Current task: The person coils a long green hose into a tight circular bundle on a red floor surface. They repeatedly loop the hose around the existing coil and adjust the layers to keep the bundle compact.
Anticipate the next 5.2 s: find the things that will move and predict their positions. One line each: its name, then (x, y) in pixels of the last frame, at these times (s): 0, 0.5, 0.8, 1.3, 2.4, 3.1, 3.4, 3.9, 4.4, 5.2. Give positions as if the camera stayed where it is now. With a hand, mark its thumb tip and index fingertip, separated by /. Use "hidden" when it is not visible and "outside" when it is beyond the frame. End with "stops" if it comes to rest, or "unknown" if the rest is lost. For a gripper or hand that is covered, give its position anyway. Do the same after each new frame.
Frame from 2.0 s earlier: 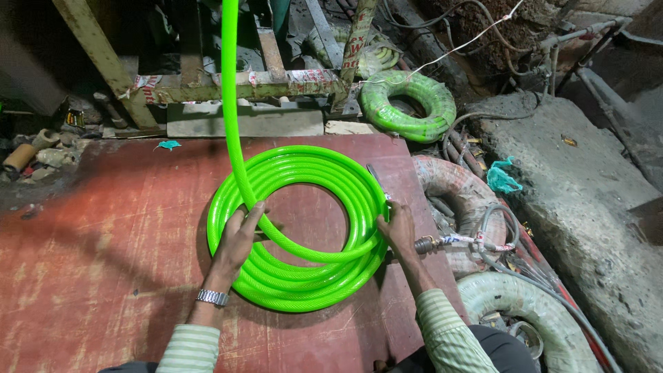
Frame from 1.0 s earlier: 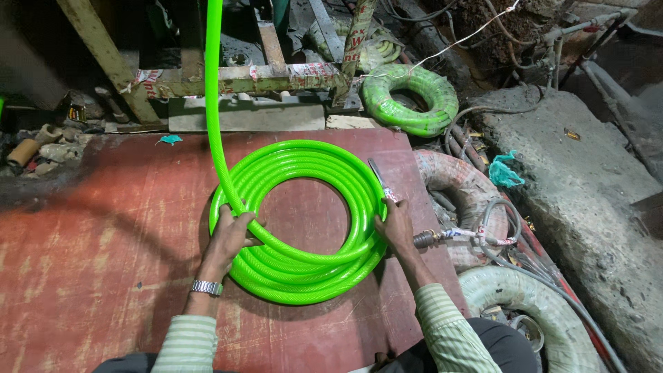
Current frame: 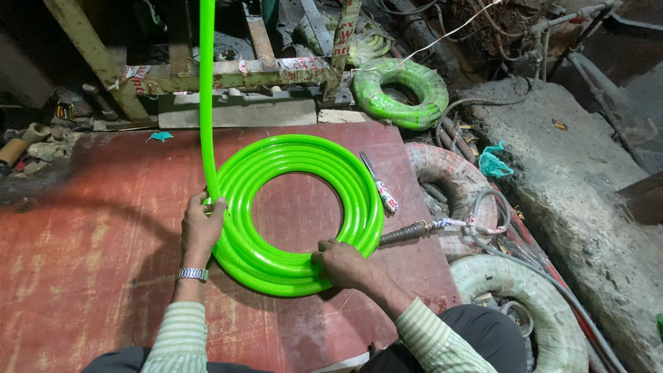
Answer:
left hand: (223, 200)/(206, 195) (222, 215)/(207, 200) (225, 209)/(210, 204) (222, 206)/(204, 189) (241, 214)/(258, 190) (217, 213)/(228, 180) (220, 215)/(230, 196) (223, 209)/(226, 196) stops
right hand: (323, 274)/(321, 262) (326, 278)/(322, 269) (322, 281)/(324, 269) (283, 285)/(279, 273) (287, 208)/(289, 185) (351, 36)/(361, 21) (327, 65)/(333, 62) (332, 86)/(342, 80) (323, 114)/(332, 107) (328, 138)/(334, 130)

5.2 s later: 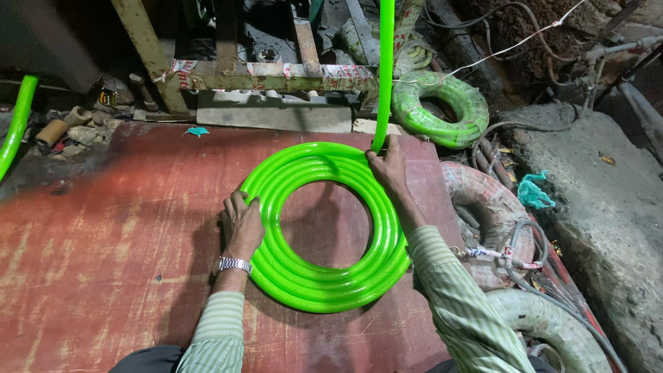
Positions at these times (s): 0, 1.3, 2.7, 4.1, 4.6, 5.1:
long bright green hose: (325, 165) (325, 167) (324, 166) (330, 172) (330, 172) (334, 181)
left hand: (253, 219)/(257, 201) (252, 217)/(256, 200) (253, 220)/(256, 200) (252, 202)/(254, 191) (353, 197)/(346, 187) (387, 132)/(369, 131)
right hand: (370, 152)/(377, 144) (420, 150)/(436, 142) (407, 179)/(420, 177) (403, 219)/(414, 200) (389, 242)/(399, 220) (386, 250)/(388, 230)

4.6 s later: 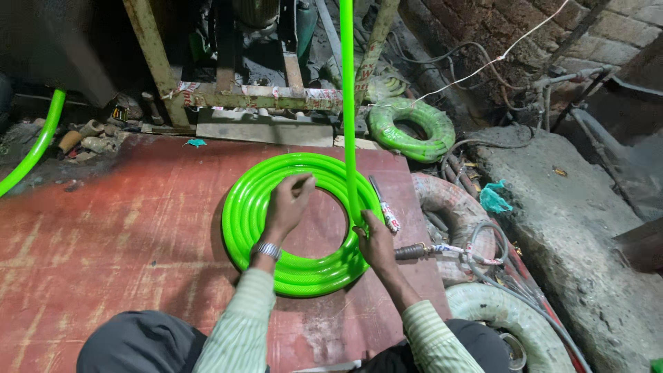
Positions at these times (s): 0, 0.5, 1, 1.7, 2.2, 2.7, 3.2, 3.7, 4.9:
left hand: (315, 180)/(312, 176) (337, 126)/(326, 128) (263, 147)/(260, 133) (269, 171)/(268, 154) (272, 180)/(274, 169) (271, 188)/(269, 178) (270, 193)/(263, 185) (267, 193)/(255, 196) (251, 200)/(238, 185)
right hand: (354, 229)/(361, 209) (351, 236)/(352, 218) (343, 222)/(368, 198) (364, 205)/(377, 197) (360, 215)/(373, 202) (362, 216)/(369, 206) (336, 225)/(337, 219) (325, 262)/(322, 249) (327, 265)/(323, 258)

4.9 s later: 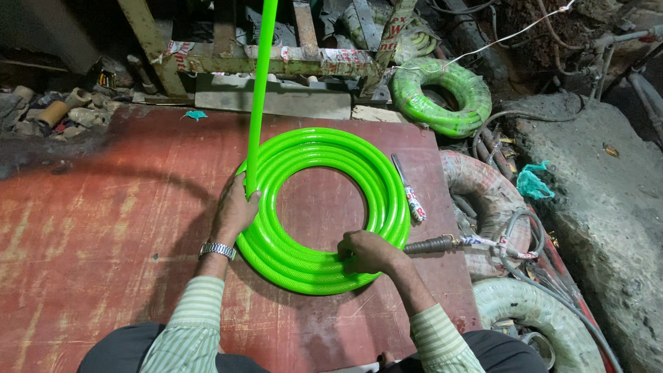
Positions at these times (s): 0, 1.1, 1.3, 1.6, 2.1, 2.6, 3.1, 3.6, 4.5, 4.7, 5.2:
left hand: (258, 191)/(243, 172) (261, 200)/(263, 170) (269, 200)/(284, 173) (274, 202)/(290, 177) (257, 202)/(264, 173) (258, 204)/(266, 188) (258, 203)/(262, 186) stops
right hand: (346, 268)/(342, 259) (307, 275)/(302, 262) (302, 255)/(299, 239) (330, 146)/(332, 148) (418, 18)/outside (388, 78)/(399, 61) (387, 104)/(399, 89) (381, 127)/(389, 113) (378, 142)/(389, 143) (378, 149)/(389, 147) (379, 155)/(391, 155)

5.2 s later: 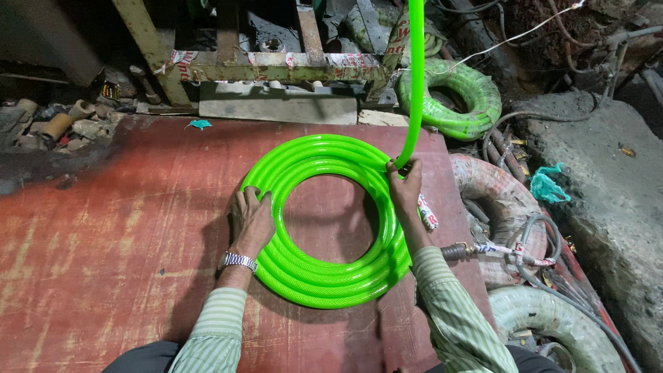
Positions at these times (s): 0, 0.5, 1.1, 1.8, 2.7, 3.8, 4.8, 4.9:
left hand: (266, 217)/(268, 195) (261, 212)/(265, 193) (254, 202)/(265, 186) (286, 192)/(292, 186) (345, 201)/(327, 162) (325, 193)/(327, 165) (338, 195)/(329, 197) (335, 192)/(326, 194)
right hand: (390, 162)/(402, 161) (425, 141)/(452, 114) (414, 185)/(425, 170) (394, 210)/(405, 194) (371, 225)/(365, 217) (384, 204)/(404, 197) (401, 207)/(410, 191) (401, 206)/(411, 192)

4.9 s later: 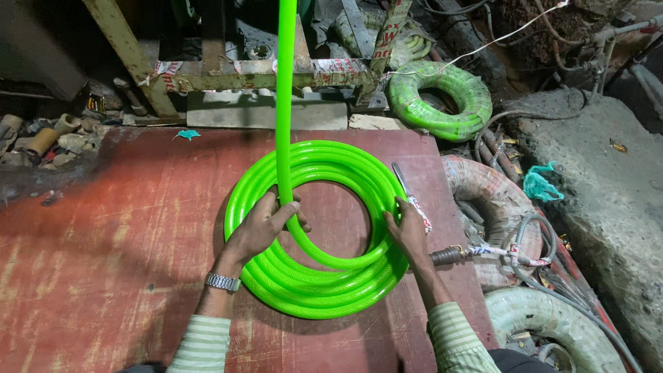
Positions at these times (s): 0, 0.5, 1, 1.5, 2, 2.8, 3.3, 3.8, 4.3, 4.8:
left hand: (313, 203)/(305, 204) (273, 183)/(270, 183) (265, 188)/(260, 184) (267, 195)/(259, 191) (269, 207)/(242, 191) (257, 210)/(238, 189) (262, 217)/(249, 192) (264, 218)/(256, 193) (283, 218)/(294, 194) (272, 222)/(278, 195)
right hand: (388, 211)/(398, 196) (380, 215)/(392, 202) (383, 217)/(389, 204) (382, 216)/(388, 206) (333, 270)/(332, 254) (342, 275)/(343, 266) (334, 283)/(335, 274) (327, 281)/(325, 274) (313, 272)/(310, 257) (409, 97)/(405, 102)

